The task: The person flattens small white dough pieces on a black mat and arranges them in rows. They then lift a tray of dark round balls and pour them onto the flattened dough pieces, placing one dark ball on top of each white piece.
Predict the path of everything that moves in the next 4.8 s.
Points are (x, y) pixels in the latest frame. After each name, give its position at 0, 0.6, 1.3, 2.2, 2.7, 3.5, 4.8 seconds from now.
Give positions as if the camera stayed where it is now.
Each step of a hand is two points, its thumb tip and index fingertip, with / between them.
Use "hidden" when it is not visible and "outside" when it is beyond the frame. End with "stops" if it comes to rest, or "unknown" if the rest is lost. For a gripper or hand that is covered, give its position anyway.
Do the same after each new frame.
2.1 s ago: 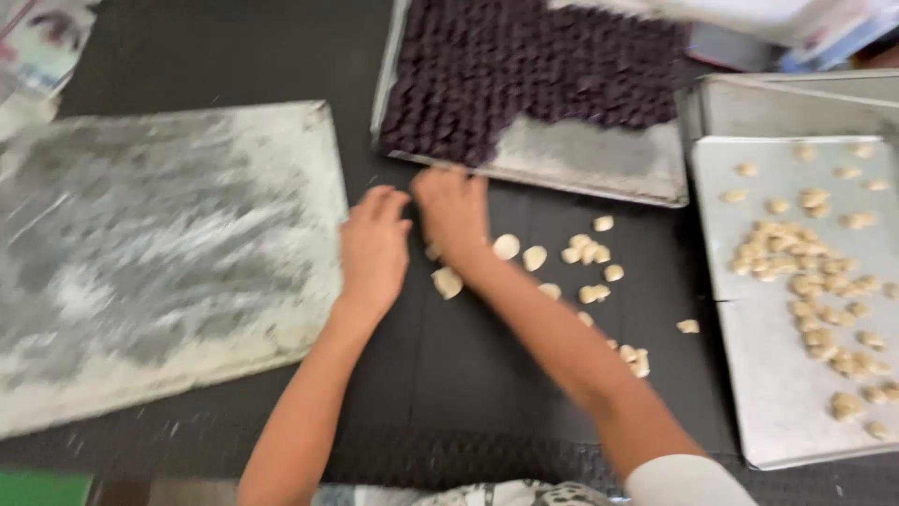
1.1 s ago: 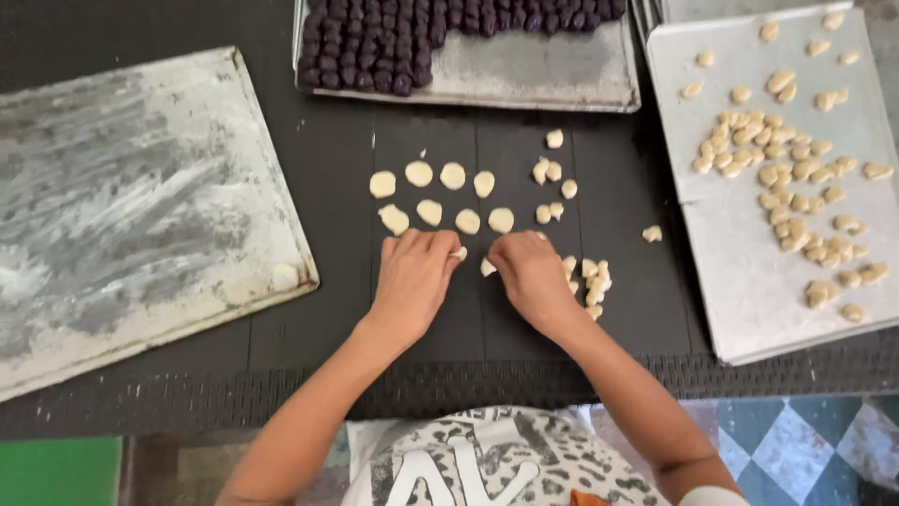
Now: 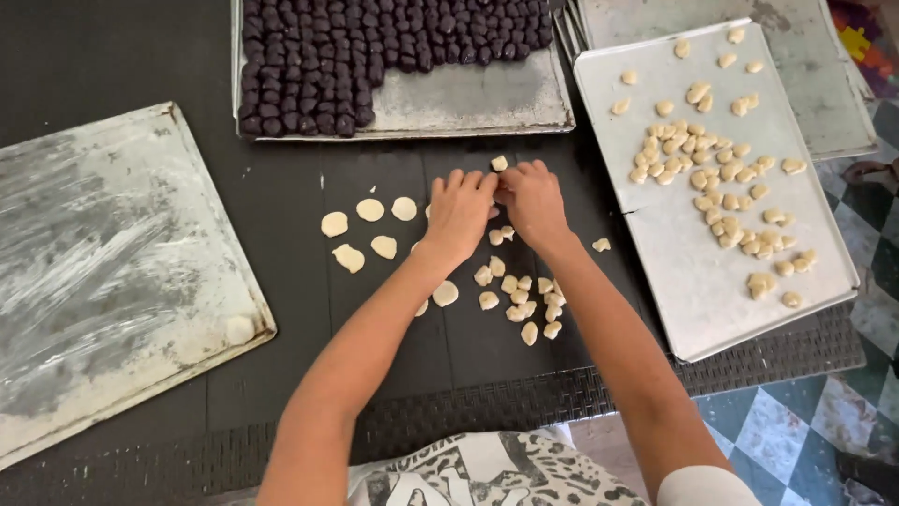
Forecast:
left hand: (497, 209)/(491, 188) (489, 201)/(492, 194) (449, 189)/(454, 181) (504, 241)/(505, 237) (535, 230)/(544, 219) (480, 248)/(474, 242) (334, 310)/(333, 306)
right hand: (493, 197)/(504, 188) (550, 146)/(554, 147) (491, 136)/(485, 114) (567, 222)/(574, 212) (564, 178)/(562, 162) (494, 230)/(503, 228) (368, 289)/(375, 289)

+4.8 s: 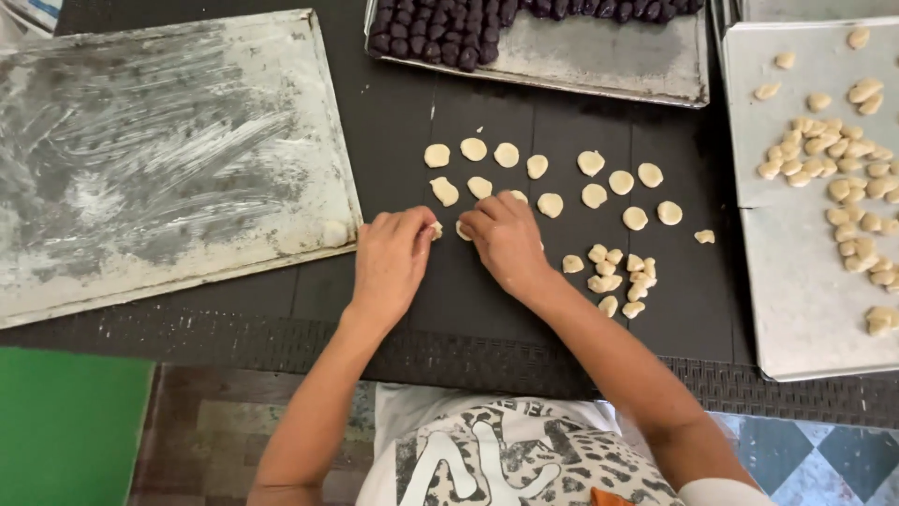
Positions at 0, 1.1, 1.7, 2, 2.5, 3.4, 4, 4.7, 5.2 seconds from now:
small white dough piece: hidden hidden hidden hidden hidden hidden hidden (814, 289) (835, 285)
left hand: (433, 229)/(432, 226) (577, 258)/(578, 242) (571, 245)/(576, 231) (545, 242)/(555, 210) (619, 235)/(622, 229) (652, 247)/(656, 236) (604, 264)/(602, 257) (650, 282)/(654, 276) (671, 282)/(671, 279)
right hand: (462, 222)/(467, 223) (586, 263)/(597, 243) (583, 177)/(593, 177) (580, 165)/(574, 144) (646, 239)/(656, 230) (694, 185)/(696, 171) (647, 183)/(647, 167) (706, 293)/(708, 287) (710, 235)/(711, 219)

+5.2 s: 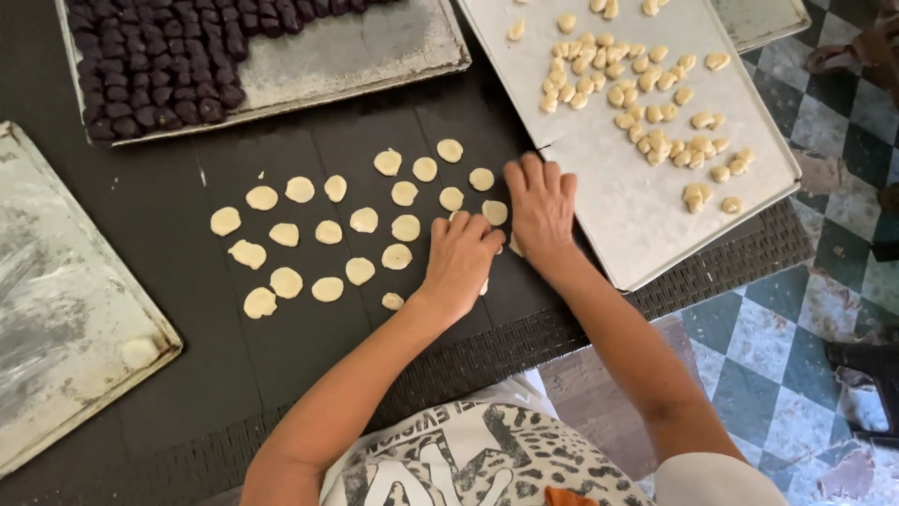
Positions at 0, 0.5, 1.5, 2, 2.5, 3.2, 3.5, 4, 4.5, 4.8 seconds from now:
left hand: (498, 246)/(498, 243) (420, 247)/(438, 237) (402, 247)/(402, 250) (409, 282)/(418, 281) (439, 284)/(432, 282) (476, 274)/(476, 243) (420, 276)/(419, 265) (348, 328)/(347, 318) (381, 310)/(389, 301) (349, 325)/(353, 299)
right hand: (516, 186)/(511, 171) (475, 192)/(474, 177) (441, 241)/(448, 239) (415, 185)/(414, 179) (492, 271)/(499, 270) (506, 226)/(498, 207) (460, 214)/(455, 200) (408, 262)/(416, 243) (411, 282)/(420, 277) (390, 230)/(377, 213)

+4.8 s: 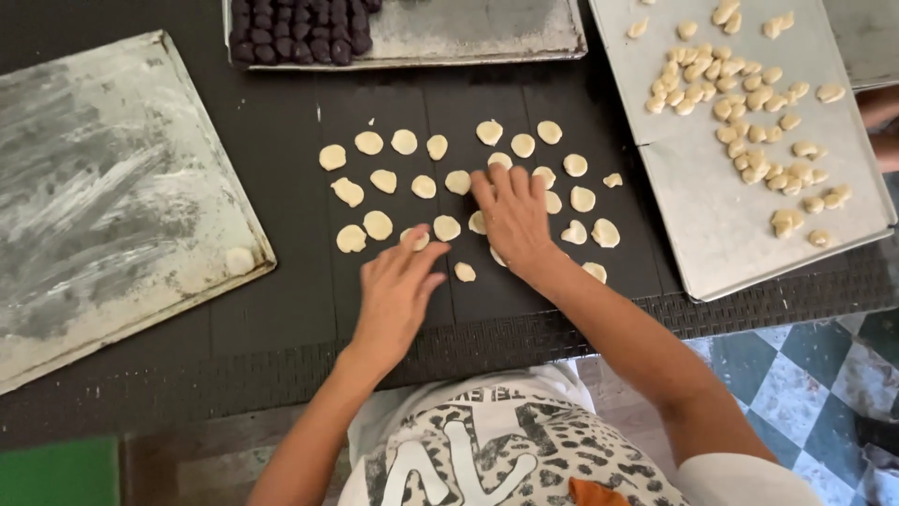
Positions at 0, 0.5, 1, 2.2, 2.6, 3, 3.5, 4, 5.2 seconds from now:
metal tray of dark purple balls: (405, 28) (405, 28) (405, 28) (405, 28) (405, 28) outside outside outside outside
small white dough piece: (819, 238) (819, 238) (810, 224) (422, 279) (462, 268) stops
left hand: (440, 272)/(447, 249) (404, 276)/(409, 252) unknown
right hand: (481, 196)/(473, 178) (445, 220)/(461, 206) (779, 227)/(790, 236) (379, 217)/(375, 198) (521, 56)/(515, 43) (568, 44)/(566, 44) (551, 70)/(568, 55) (496, 80)/(489, 80) (536, 33)/(512, 64)

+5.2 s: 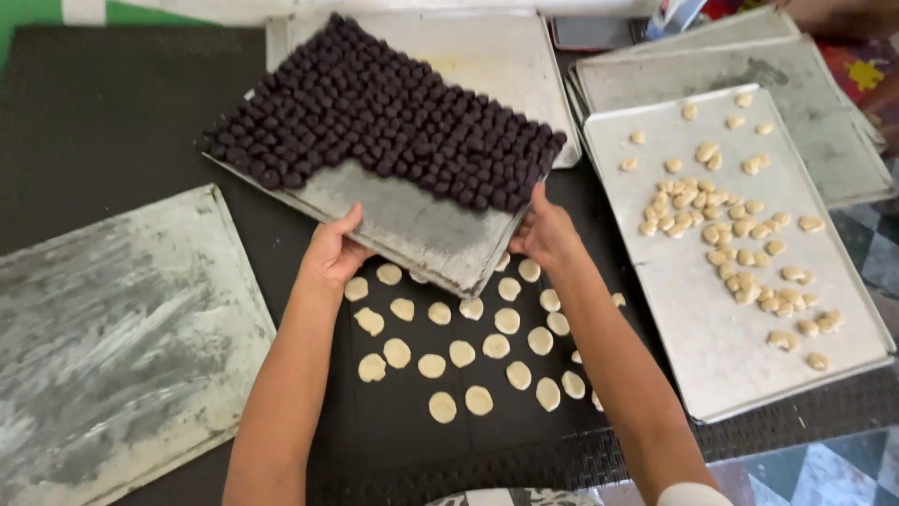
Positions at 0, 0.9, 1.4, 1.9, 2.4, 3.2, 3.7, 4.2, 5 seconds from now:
metal tray of dark purple balls: (386, 155) (370, 159) (389, 162) (407, 165) (383, 148) (380, 154) (383, 147) (384, 145) (380, 154)
clump of dark purple balls: hidden (528, 146) (511, 133) (511, 172) (499, 316) (499, 316) (499, 316) hidden hidden
clump of dark purple balls: hidden hidden hidden hidden hidden (525, 175) (516, 193) (485, 322) (487, 330)
left hand: (361, 208)/(363, 201) (314, 201)/(344, 201) unknown
right hand: (534, 182)/(514, 202) (520, 131)/(545, 128) (514, 131)/(518, 136) (515, 164)/(535, 155) (533, 167)/(532, 168) (502, 162)/(522, 168) (506, 219)/(515, 190) (504, 271)/(496, 252) (508, 121)/(538, 117)

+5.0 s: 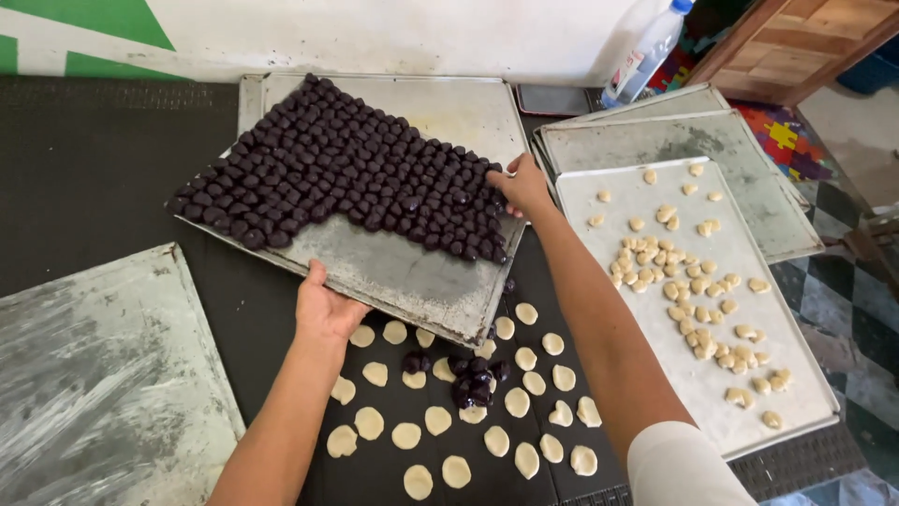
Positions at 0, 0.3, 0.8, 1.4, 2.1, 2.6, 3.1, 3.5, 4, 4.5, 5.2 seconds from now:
metal tray of dark purple balls: (358, 208) (352, 208) (354, 208) (354, 208) (359, 207) (353, 214) (346, 215) (351, 215) (355, 209) (366, 192) (397, 168)
clump of dark purple balls: (497, 183) (495, 213) (491, 248) (513, 322) (509, 416) stops
clump of dark purple balls: hidden hidden hidden hidden hidden (487, 193) (493, 240) (483, 255) (434, 320) (409, 399) (409, 399)
left hand: (314, 258)/(351, 258) (309, 256)/(349, 258) (308, 258)/(346, 255) (306, 258)/(343, 253) (302, 258)/(338, 257) (306, 263)/(346, 264) (300, 259)/(340, 256) (300, 258)/(342, 253) (304, 259)/(348, 257) (326, 243)/(360, 238) (432, 219)/(450, 236)
right hand: (483, 176)/(511, 173) (481, 207)/(502, 206) (466, 250)/(487, 240) (489, 359)/(487, 333) (501, 168)/(507, 147) (475, 176)/(501, 173) (483, 226)/(488, 218) (447, 255)/(477, 240) (409, 358)/(417, 315) (520, 283)/(515, 277) (537, 251)/(521, 246)

